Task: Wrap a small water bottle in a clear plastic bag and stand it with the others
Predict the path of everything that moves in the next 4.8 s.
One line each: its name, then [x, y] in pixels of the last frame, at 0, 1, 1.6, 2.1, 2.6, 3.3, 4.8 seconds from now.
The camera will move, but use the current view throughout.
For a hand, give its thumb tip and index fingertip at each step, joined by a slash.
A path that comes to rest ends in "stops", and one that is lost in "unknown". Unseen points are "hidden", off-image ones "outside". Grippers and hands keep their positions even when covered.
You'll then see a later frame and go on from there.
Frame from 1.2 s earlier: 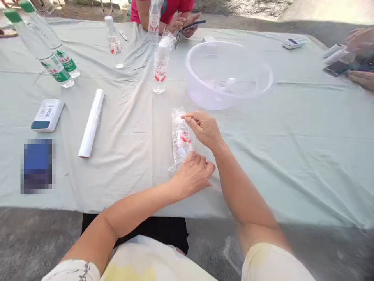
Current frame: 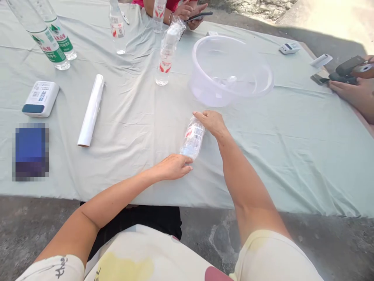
small red-label water bottle in plastic wrap: [193, 138] [149, 65] [146, 59] stops
clear plastic bag: [227, 81] hidden hidden hidden hidden [170, 129] [168, 136]
left hand: [190, 168]/[192, 165] [172, 169]/[174, 152] [170, 166]/[173, 151] [170, 164]/[174, 151] [170, 164]/[173, 151] [161, 142]/[158, 141] [135, 128]/[133, 132]
right hand: [194, 114]/[208, 119] [141, 25]/[151, 38] outside/[186, 9] unknown

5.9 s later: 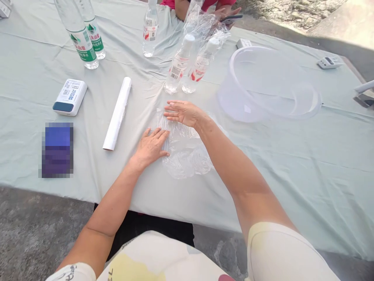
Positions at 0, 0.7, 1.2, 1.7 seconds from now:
clear plastic bag: [184, 147] [187, 144] [194, 159] [172, 142]
left hand: [166, 152]/[172, 135] [164, 165]/[167, 136] [167, 169]/[168, 136] [172, 166]/[169, 133]
right hand: [168, 104]/[168, 103] [210, 175]/[202, 173] [152, 93]/[143, 76] unknown

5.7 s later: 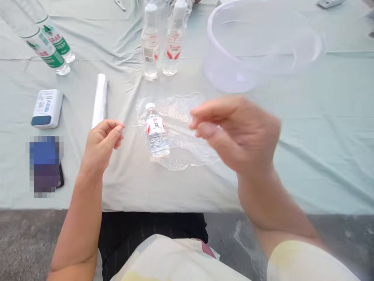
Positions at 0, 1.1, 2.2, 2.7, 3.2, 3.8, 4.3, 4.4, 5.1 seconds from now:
small red-label water bottle: [156, 131] [154, 129] [155, 138] [158, 139] [156, 136] [175, 133] [178, 129] [178, 128] [191, 125]
clear plastic bag: [180, 131] [189, 129] [184, 127] [184, 127] [191, 125] [203, 126] [201, 127] [200, 127] [195, 121]
left hand: [123, 129]/[124, 132] [146, 102]/[141, 103] [139, 104]/[135, 106] [157, 110]/[153, 114] [139, 123]/[157, 116] [145, 132]/[153, 123] [173, 151]/[187, 141] [182, 149]/[193, 141] [212, 140]/[216, 141]
right hand: [180, 144]/[172, 144] [151, 148]/[156, 126] [171, 169]/[157, 167] [170, 164]/[163, 171] [173, 158]/[156, 158] [184, 160]/[187, 148] [194, 150]/[187, 143] [201, 147]/[190, 143] [178, 102]/[179, 92]

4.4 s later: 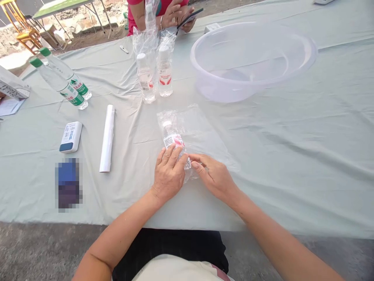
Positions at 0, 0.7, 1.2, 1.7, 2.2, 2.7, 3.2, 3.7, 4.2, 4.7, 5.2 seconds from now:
small red-label water bottle: [174, 144] [189, 139] [205, 137] [214, 137] [223, 148] [190, 160] [159, 152] [132, 102] [129, 94] stops
clear plastic bag: [193, 142] [190, 135] [203, 132] [214, 134] [223, 147] [193, 158] [160, 148] [132, 103] [128, 92] stops
left hand: [178, 164]/[188, 155] [209, 153]/[214, 153] [244, 158]/[251, 161] [244, 167]/[244, 174] [243, 208]/[238, 208] [173, 145]/[186, 154] [156, 150]/[162, 147] [156, 144]/[167, 142] [157, 145]/[166, 143] stops
right hand: [194, 161]/[186, 158] [173, 120]/[175, 111] [189, 101]/[184, 98] [203, 111]/[205, 118] [226, 116]/[234, 115] [191, 145]/[181, 138] [132, 127]/[114, 130] [115, 75]/[113, 78] [124, 61]/[126, 63] [219, 85]/[223, 83] [210, 94]/[213, 93]

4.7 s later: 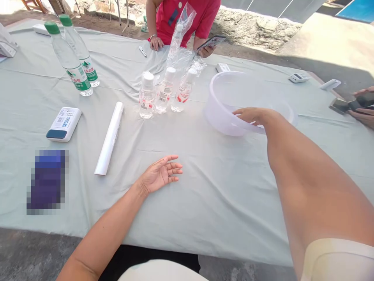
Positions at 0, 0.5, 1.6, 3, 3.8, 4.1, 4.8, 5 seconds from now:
dark smartphone: [47, 181] [47, 181] [47, 181] [33, 195] [174, 162] [147, 170] [128, 174] [128, 174]
left hand: [169, 158]/[177, 158] [170, 160]/[177, 160] [174, 166]/[178, 165] [43, 207]/[7, 204] [186, 183]/[162, 157] [126, 172]/[134, 162] [111, 177]/[115, 168] [111, 177]/[114, 168]
right hand: [229, 117]/[233, 116] [223, 123]/[224, 122] [159, 77]/[166, 77] [179, 172]/[175, 165] [185, 164]/[173, 161] [157, 165]/[146, 164] [138, 168]/[129, 168] [138, 168]/[130, 168]

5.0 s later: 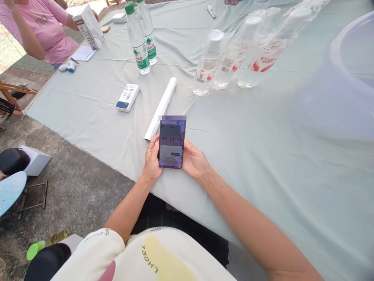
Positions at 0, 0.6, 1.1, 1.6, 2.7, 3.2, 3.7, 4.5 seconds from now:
right hand: [183, 139]/[175, 138] [183, 139]/[174, 138] [183, 140]/[176, 138] [183, 142]/[177, 138] [183, 147]/[177, 139] stops

